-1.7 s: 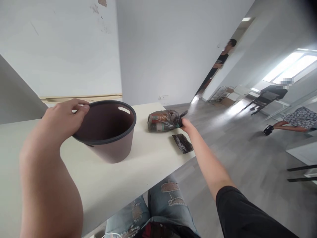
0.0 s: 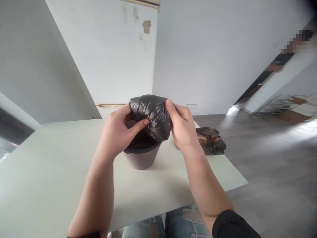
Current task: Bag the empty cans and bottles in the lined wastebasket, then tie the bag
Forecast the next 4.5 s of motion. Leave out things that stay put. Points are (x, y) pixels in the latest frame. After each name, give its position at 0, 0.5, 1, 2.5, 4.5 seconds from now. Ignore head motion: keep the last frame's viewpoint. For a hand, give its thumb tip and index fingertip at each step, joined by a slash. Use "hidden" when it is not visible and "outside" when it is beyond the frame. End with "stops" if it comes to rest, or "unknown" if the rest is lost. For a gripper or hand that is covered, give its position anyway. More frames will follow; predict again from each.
black bin liner: (151, 116) (139, 120) (144, 115) (135, 116) (179, 232)
left hand: (150, 119)/(143, 113) (125, 97)/(120, 120) (117, 96)/(125, 114) (91, 98)/(92, 106) outside
right hand: (170, 99)/(163, 113) (151, 105)/(155, 95) (172, 90)/(176, 107) (165, 102)/(163, 100) outside/(222, 234)

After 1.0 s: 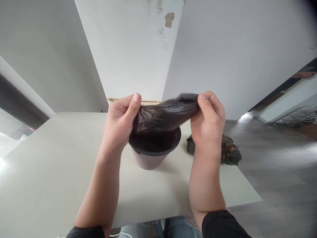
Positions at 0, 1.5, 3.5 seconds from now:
black bin liner: (163, 116) (154, 116) outside
left hand: (144, 94)/(145, 113) (114, 93)/(114, 101) outside
right hand: (203, 92)/(203, 111) (192, 104)/(187, 102) outside

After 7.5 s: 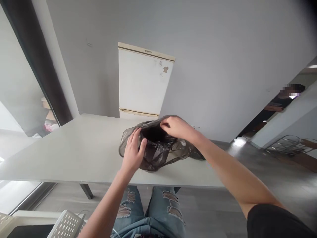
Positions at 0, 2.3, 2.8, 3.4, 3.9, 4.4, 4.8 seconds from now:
mauve plastic wastebasket: (149, 150) (149, 150) (155, 150) (161, 135) (167, 132) (177, 137) (177, 137)
black bag filled with cans and bottles: (197, 153) (197, 153) (197, 153) (198, 144) (197, 149) (186, 167) (131, 150)
black bin liner: (156, 144) (148, 139) (153, 135) (182, 126) stops
left hand: (145, 139)/(142, 128) (130, 138)/(128, 141) (151, 157)/(146, 150) (157, 142)/(151, 137) (163, 138)/(158, 133) (158, 142)/(158, 139) (111, 136)/(113, 136)
right hand: (161, 126)/(160, 129) (166, 154)/(167, 156) (168, 153)/(168, 155) (214, 150)/(212, 148) (209, 155)/(207, 153) (202, 170)/(199, 166) (146, 152)/(144, 152)

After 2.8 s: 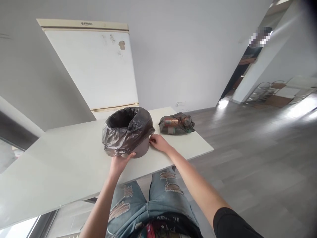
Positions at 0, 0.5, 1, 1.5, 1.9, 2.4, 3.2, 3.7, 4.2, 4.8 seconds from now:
mauve plastic wastebasket: (135, 144) (140, 126) (146, 121) (158, 122) stops
black bag filled with cans and bottles: (176, 124) (177, 123) (178, 127) (170, 149) (107, 154) (112, 143) (103, 144) (103, 141) (103, 143) (101, 144)
black bin liner: (127, 130) (157, 110) stops
left hand: (133, 152)/(127, 147) (138, 134)/(132, 130) (145, 128)/(138, 124) (140, 133)/(140, 131) (80, 148)/(83, 147) (96, 153)/(97, 148) (98, 149)/(98, 146) (87, 149)/(87, 148) (104, 149)/(101, 145) (75, 148)/(80, 152)
right hand: (151, 141)/(152, 143) (193, 123)/(192, 122) (191, 129)/(190, 127) (187, 146)/(183, 144) (127, 149)/(125, 150) (130, 136)/(129, 133) (118, 156)/(111, 154) (120, 141)/(122, 143) (123, 137)/(119, 137) (126, 136)/(125, 137)

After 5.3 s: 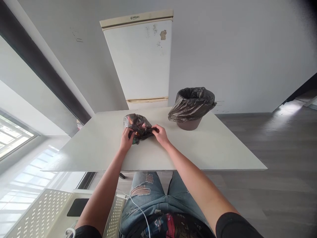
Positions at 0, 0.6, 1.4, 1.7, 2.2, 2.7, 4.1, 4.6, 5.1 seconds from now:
black bag filled with cans and bottles: (138, 128) (137, 128) (138, 129) (134, 129) (134, 130) (139, 130) (155, 133) stops
orange soda can: hidden hidden (140, 133) (140, 133) (140, 133) (140, 133) (143, 135) (133, 131) (108, 131)
left hand: (134, 133)/(134, 133) (116, 131)/(116, 129) (119, 131)/(119, 136) (114, 131)/(115, 135) (114, 132)/(114, 136) (122, 133)/(121, 132) (137, 138)/(138, 127) (129, 133)/(131, 128) (115, 132)/(105, 130)
right hand: (153, 131)/(152, 130) (159, 127)/(159, 124) unknown

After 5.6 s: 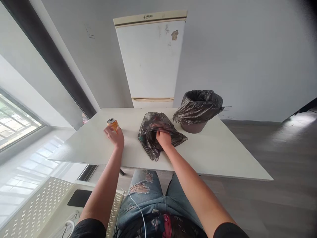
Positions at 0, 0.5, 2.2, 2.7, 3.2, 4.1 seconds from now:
orange soda can: (113, 125) (114, 127) (114, 127) (113, 127) (117, 126) (120, 128)
orange soda can: hidden hidden (162, 152) (140, 123) (127, 122) (122, 120)
left hand: (120, 128)/(115, 127) (142, 135)/(145, 129) (139, 132)/(142, 126) (118, 127)/(116, 126) (122, 130)/(112, 128) (121, 128)/(115, 126)
right hand: (158, 131)/(156, 126) (156, 132)/(155, 125) (163, 149)/(167, 147) (140, 123)/(144, 118) (125, 120)/(128, 117) (139, 142)/(142, 146)

